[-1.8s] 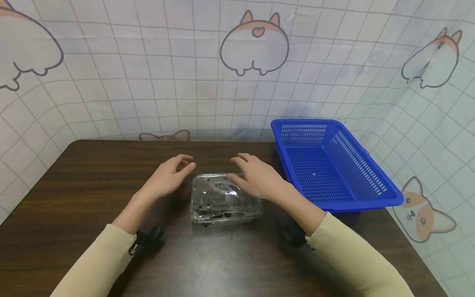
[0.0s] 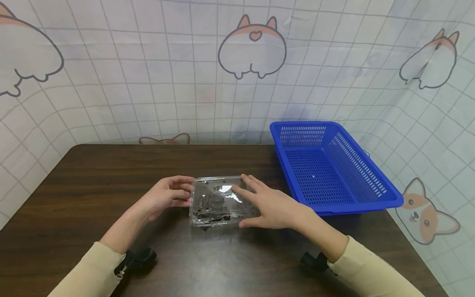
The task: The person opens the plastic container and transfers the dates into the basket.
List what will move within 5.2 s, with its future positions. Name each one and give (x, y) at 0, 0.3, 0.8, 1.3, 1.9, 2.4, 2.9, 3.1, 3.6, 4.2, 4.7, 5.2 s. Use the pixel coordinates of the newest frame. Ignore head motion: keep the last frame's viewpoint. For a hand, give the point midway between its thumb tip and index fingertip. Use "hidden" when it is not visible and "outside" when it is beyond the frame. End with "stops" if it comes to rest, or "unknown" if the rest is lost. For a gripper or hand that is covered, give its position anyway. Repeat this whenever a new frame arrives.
right hand: (235, 203) (235, 204) (233, 205) (233, 205) (227, 205) (224, 204) (224, 202) (225, 200) (234, 198) (238, 199) (244, 196) (247, 187)

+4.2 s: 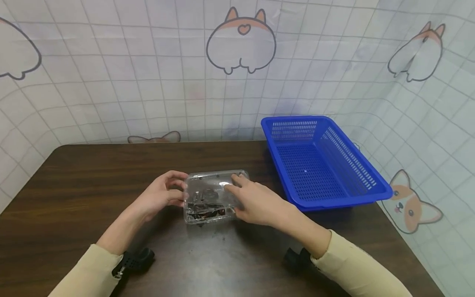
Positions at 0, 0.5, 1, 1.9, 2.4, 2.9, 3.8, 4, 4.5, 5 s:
right hand: (230, 196) (235, 193) (238, 184) (243, 151) (240, 149) (240, 147) (238, 160) (238, 161) (235, 162) (221, 178)

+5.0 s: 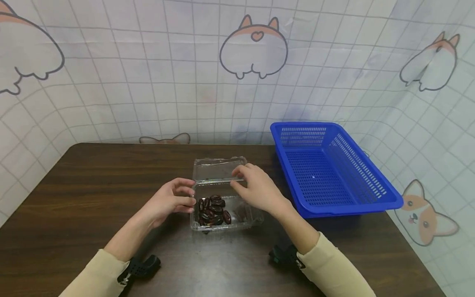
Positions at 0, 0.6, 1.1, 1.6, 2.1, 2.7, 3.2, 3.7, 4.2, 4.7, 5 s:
dark brown date: (227, 217) (228, 215) (229, 214) (229, 215) (231, 201) (247, 181) (255, 174) (274, 171) (297, 165) (314, 168) (315, 171)
right hand: (231, 180) (226, 206) (224, 215) (229, 212) (230, 202) (244, 182) (251, 175) (270, 172) (292, 167) (308, 169) (309, 173)

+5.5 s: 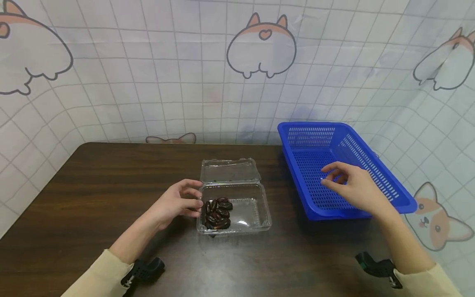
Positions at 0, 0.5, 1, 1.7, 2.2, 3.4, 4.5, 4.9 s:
dark brown date: (321, 176) (318, 180) (315, 184) stops
dark brown date: hidden hidden hidden hidden hidden (230, 204) (236, 195) (243, 187)
right hand: (317, 177) (295, 174) (262, 188) (238, 197) (230, 201) (228, 202) (237, 194) (244, 186)

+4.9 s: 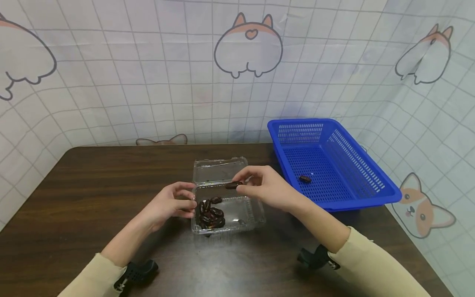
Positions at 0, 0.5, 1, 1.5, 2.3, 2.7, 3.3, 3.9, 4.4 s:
dark brown date: (235, 185) (251, 176) (273, 166) (290, 163) (311, 170) (350, 193) stops
right hand: (235, 184) (252, 175) (273, 167) (290, 163) (308, 170) (309, 171) (283, 171) (253, 180) (231, 191)

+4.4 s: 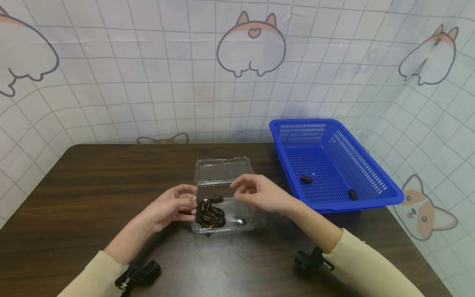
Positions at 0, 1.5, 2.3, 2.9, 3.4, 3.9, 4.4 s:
dark brown date: (218, 211) (217, 211) (217, 212) (227, 198) (235, 189) (264, 176) (296, 168)
right hand: (233, 191) (218, 207) (217, 209) (225, 198) (235, 189) (262, 175) (293, 167)

